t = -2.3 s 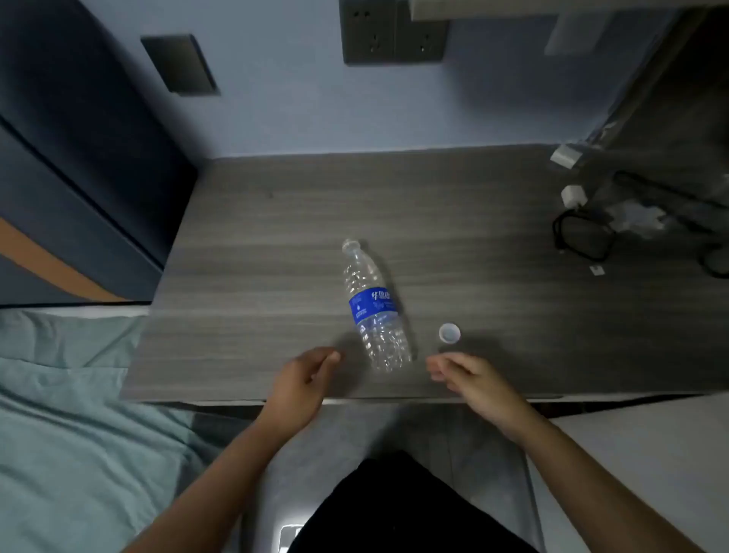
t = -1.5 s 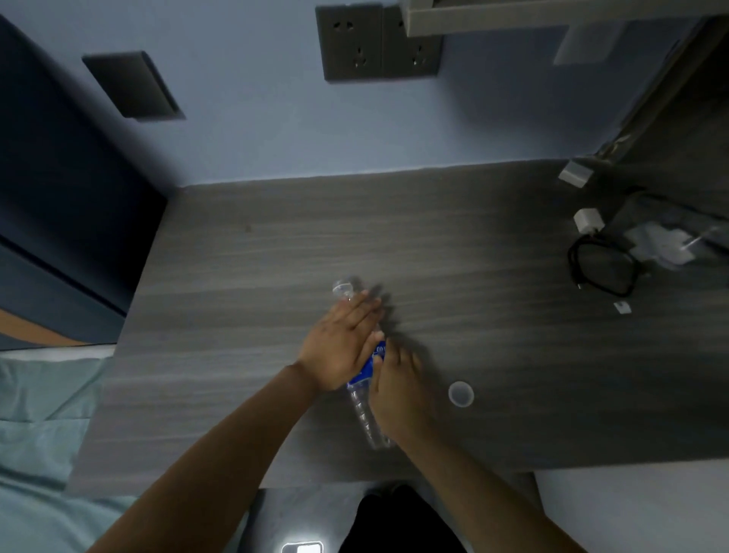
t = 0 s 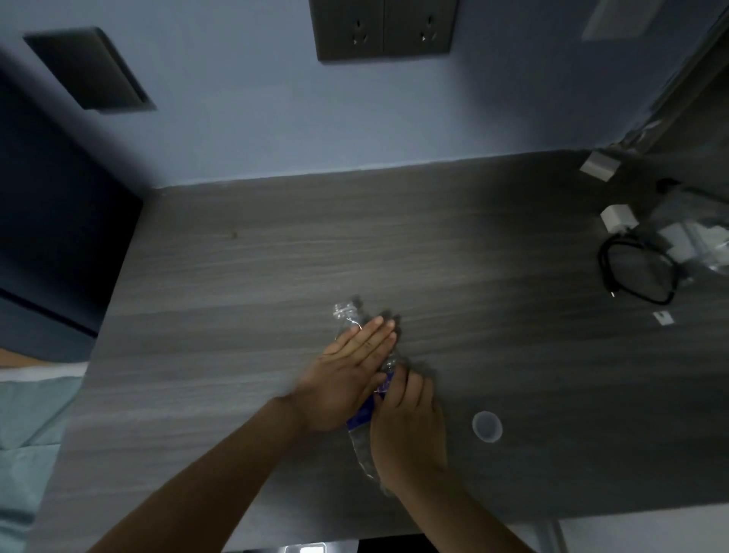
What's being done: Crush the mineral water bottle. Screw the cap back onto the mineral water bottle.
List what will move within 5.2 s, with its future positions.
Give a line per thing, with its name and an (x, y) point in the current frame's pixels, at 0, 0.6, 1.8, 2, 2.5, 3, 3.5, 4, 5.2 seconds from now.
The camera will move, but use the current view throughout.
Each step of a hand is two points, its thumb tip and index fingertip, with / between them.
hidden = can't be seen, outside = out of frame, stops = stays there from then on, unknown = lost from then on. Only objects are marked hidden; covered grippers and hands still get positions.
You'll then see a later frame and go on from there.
clear plastic water bottle with blue label: (367, 405) (369, 395) (367, 434) (365, 447) (358, 486) (351, 506) (349, 511) (352, 508) (340, 525)
small white bottle cap: (487, 426) (487, 426) (488, 424) (483, 418) (459, 371) (456, 397) (451, 404) (449, 396) (443, 407)
left hand: (386, 372)/(395, 330) (354, 342)/(339, 320) (376, 364)/(378, 363) (380, 373)/(382, 374) (405, 406)/(407, 396) (409, 433)/(416, 423) (412, 435)/(414, 420) (409, 434)/(410, 410) (401, 448)/(407, 437)
right hand: (377, 426)/(403, 388) (378, 381)/(404, 348) (478, 445)/(482, 407) (474, 433)/(477, 407) (443, 390)/(443, 343) (444, 412)/(432, 368) (449, 405)/(431, 363) (443, 383)/(430, 370) (444, 413)/(427, 373)

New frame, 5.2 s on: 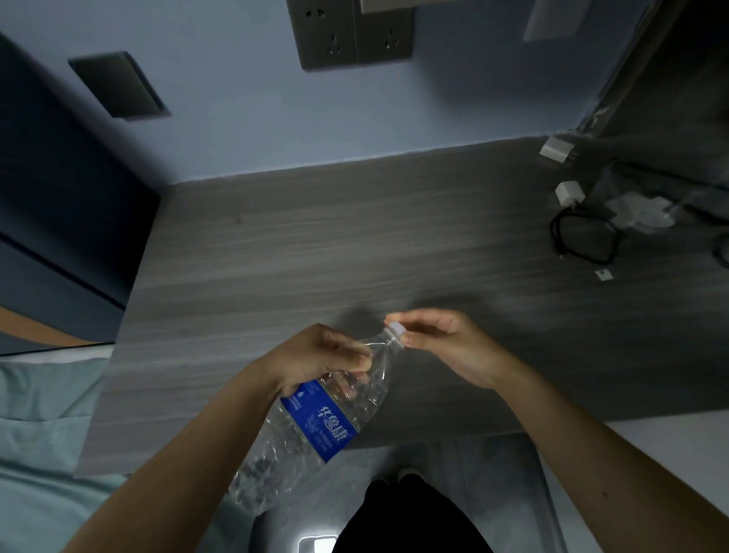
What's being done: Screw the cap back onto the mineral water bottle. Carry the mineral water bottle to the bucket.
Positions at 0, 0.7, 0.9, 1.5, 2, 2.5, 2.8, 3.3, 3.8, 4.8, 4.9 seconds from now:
clear plastic water bottle with blue label: (318, 420) (323, 415) (318, 412) (308, 416) (311, 418) (306, 413) (314, 417) (313, 477) (294, 537) outside outside
small white bottle cap: (396, 332) (400, 338) (398, 338) (389, 335) (392, 348) (387, 342) (388, 335) (388, 386) (382, 502) outside outside
left hand: (367, 368)/(373, 363) (370, 359)/(369, 351) (367, 359)/(366, 353) (359, 367)/(363, 366) (360, 367)/(361, 356) (355, 363)/(359, 352) (360, 364)/(357, 349) (347, 424)/(356, 395) (335, 504)/(349, 483) outside outside
right hand: (401, 341)/(387, 311) (386, 319)/(396, 344) (384, 321)/(396, 344) (392, 346)/(379, 316) (380, 331)/(386, 353) (379, 331)/(371, 332) (381, 323)/(375, 328) (452, 408)/(434, 409) outside outside outside

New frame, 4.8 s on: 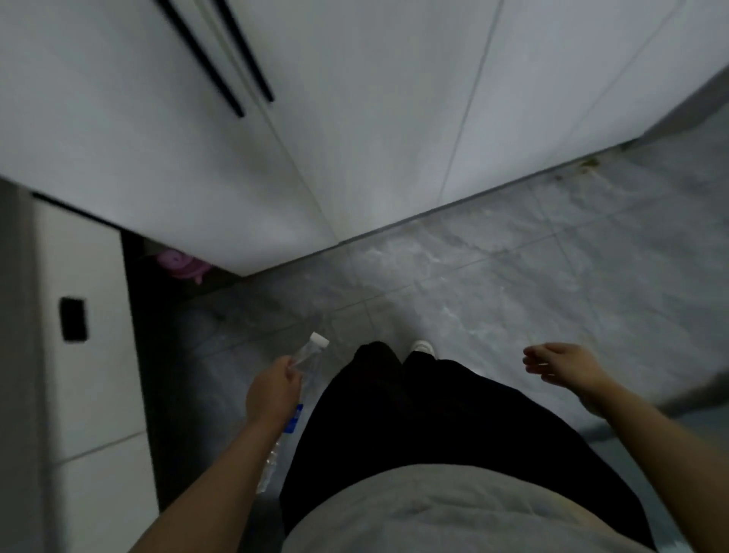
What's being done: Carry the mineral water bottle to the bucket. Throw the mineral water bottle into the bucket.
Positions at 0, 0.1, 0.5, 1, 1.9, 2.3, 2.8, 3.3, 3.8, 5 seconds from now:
clear plastic water bottle with blue label: (292, 416) (306, 392) (368, 276) (511, 224) outside outside outside outside outside outside
small white bottle cap: (319, 340) (342, 322) (421, 243) (570, 221) outside outside outside outside outside outside
left hand: (297, 370)/(297, 374) (315, 347)/(314, 346) (392, 249)/(390, 249) (539, 211)/(534, 212) outside outside outside outside outside outside
right hand: (534, 346)/(522, 354) (550, 356)/(539, 362) (602, 394)/(587, 394) (664, 469)/(641, 462) outside outside outside outside outside outside

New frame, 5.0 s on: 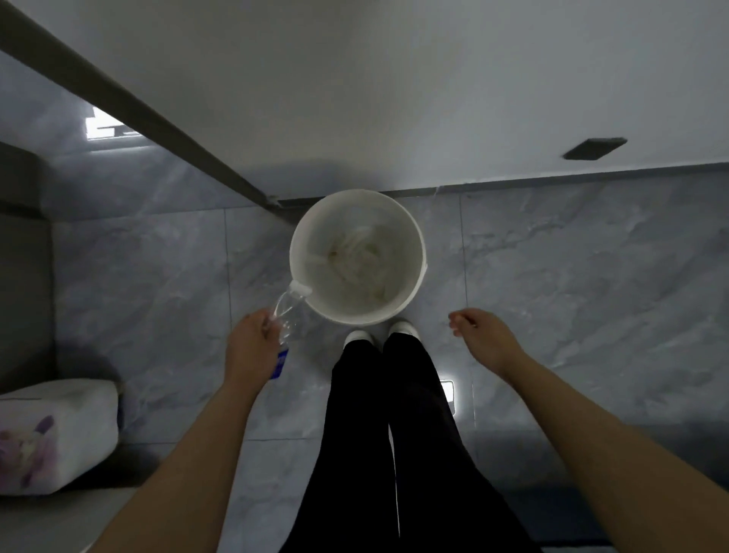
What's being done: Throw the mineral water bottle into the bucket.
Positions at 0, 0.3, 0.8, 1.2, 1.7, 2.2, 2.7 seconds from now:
clear plastic water bottle with blue label: (278, 359) (311, 295) (351, 270) (361, 272) (361, 270) (362, 262) (361, 252)
small white bottle cap: (300, 288) (328, 241) (371, 226) (382, 238) hidden hidden hidden
left hand: (270, 320)/(278, 327) (308, 265)/(307, 260) (355, 240)/(358, 246) (363, 251)/(363, 245) (365, 247)/(364, 243) (357, 256)/(355, 249) (351, 268)/(352, 268)
right hand: (457, 314)/(449, 315) (421, 253)/(423, 250) (418, 237)/(418, 229) (420, 238)/(414, 231) (419, 240)/(407, 240) (419, 240)/(413, 230) (418, 238)/(416, 233)

